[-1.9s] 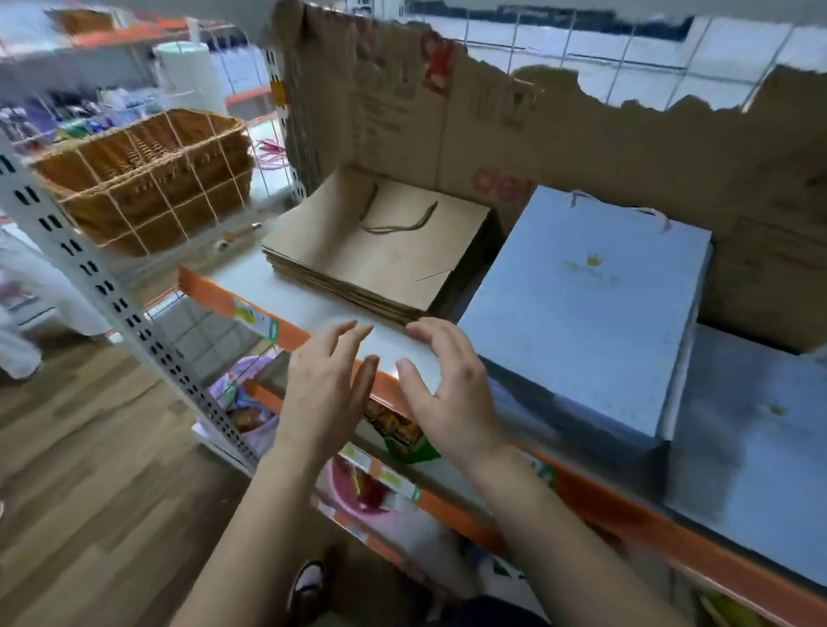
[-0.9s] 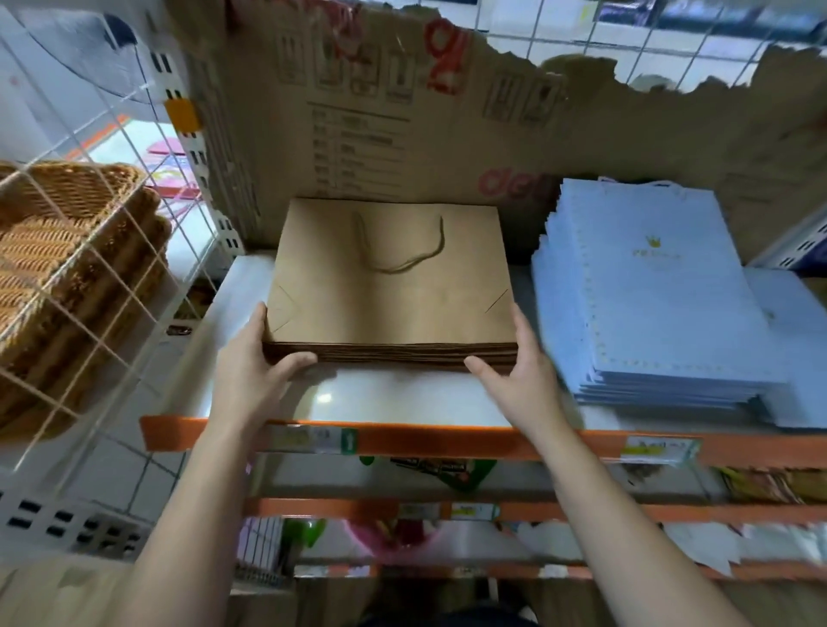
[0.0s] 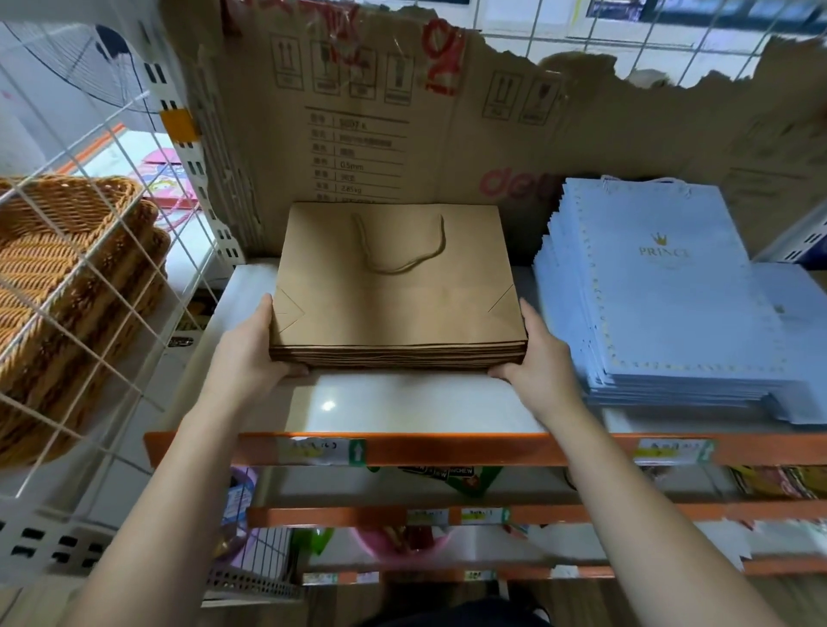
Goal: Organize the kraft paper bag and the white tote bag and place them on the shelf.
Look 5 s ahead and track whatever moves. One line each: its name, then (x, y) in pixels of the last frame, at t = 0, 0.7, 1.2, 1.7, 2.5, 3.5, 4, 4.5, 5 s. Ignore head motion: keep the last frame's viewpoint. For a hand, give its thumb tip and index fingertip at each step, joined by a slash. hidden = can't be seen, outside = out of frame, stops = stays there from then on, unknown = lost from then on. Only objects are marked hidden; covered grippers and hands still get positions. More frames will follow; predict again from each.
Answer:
stack of large kraft paper bags: (397, 278) (395, 280) (343, 282) stops
thick stack of blue Prince gift bags: (669, 281) (669, 281) (669, 281) (656, 278) (660, 280) (611, 275) (600, 286) (664, 274) (657, 273)
left hand: (313, 377)/(289, 314) (342, 362)/(288, 270) (612, 362)/(555, 275) (606, 416)/(583, 365) (695, 400)/(579, 297) (647, 249)/(571, 195) (618, 246)/(571, 202) (656, 400)/(603, 288) (612, 385)/(575, 273)
right hand: (487, 369)/(519, 292) (490, 319)/(534, 272) (777, 327)/(792, 296) outside/(776, 348) (781, 385)/(766, 310) (667, 234)/(703, 193) (653, 240)/(679, 209) (740, 376)/(736, 315) (730, 381)/(749, 321)

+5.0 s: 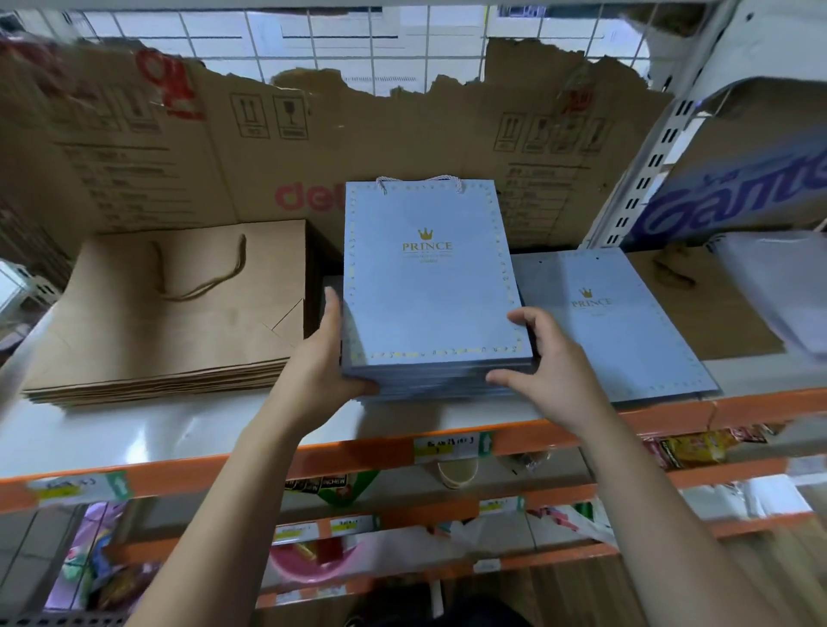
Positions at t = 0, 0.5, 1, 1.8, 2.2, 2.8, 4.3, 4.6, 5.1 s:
thick stack of blue Prince gift bags: (430, 273) (430, 273) (431, 275) (431, 275) (431, 275) (431, 275) (431, 275) (431, 275) (409, 282)
thin stack of blue Prince gift bags: (605, 323) (605, 323) (605, 323) (599, 324) (592, 321) (586, 312) (576, 313) stops
left hand: (377, 389)/(331, 283) (402, 394)/(343, 278) (586, 368)/(581, 318) (585, 399)/(566, 377) (573, 397)/(570, 379) (548, 392)/(544, 345) (588, 369)/(560, 332) (487, 258)/(453, 235) (396, 232)/(389, 257)
right hand: (485, 373)/(505, 313) (485, 383)/(509, 310) (663, 364)/(662, 338) (671, 397)/(656, 349) (663, 392)/(651, 349) (662, 377)/(650, 341) (654, 355)/(644, 333) (583, 297)/(560, 294) (501, 223)/(470, 247)

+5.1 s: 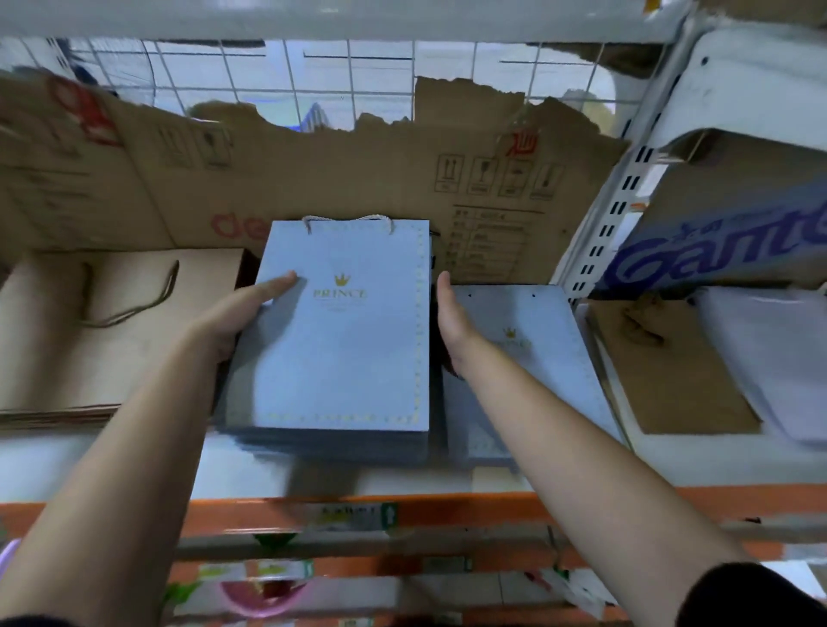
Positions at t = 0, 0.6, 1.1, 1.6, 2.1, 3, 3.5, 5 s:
thick stack of blue Prince gift bags: (336, 323) (340, 327) (312, 316) (312, 316) (312, 316) (312, 316) (312, 316) hidden
small kraft paper bag: (668, 366) (668, 366) (668, 366) (670, 365) (656, 352) (654, 345) stops
stack of translucent white tote bags: (779, 362) (779, 362) (779, 362) (779, 362) (779, 362) (779, 362) (796, 363) outside
left hand: (307, 274)/(311, 297) (303, 277)/(308, 289) (404, 273)/(384, 240) (681, 430)/(647, 358) (665, 411)/(631, 360) (805, 423)/(771, 367) (826, 444)/(787, 376) outside
right hand: (437, 267)/(413, 287) (428, 265)/(402, 280) (525, 312)/(513, 302) (727, 439)/(722, 402) (713, 413)/(706, 371) outside outside outside

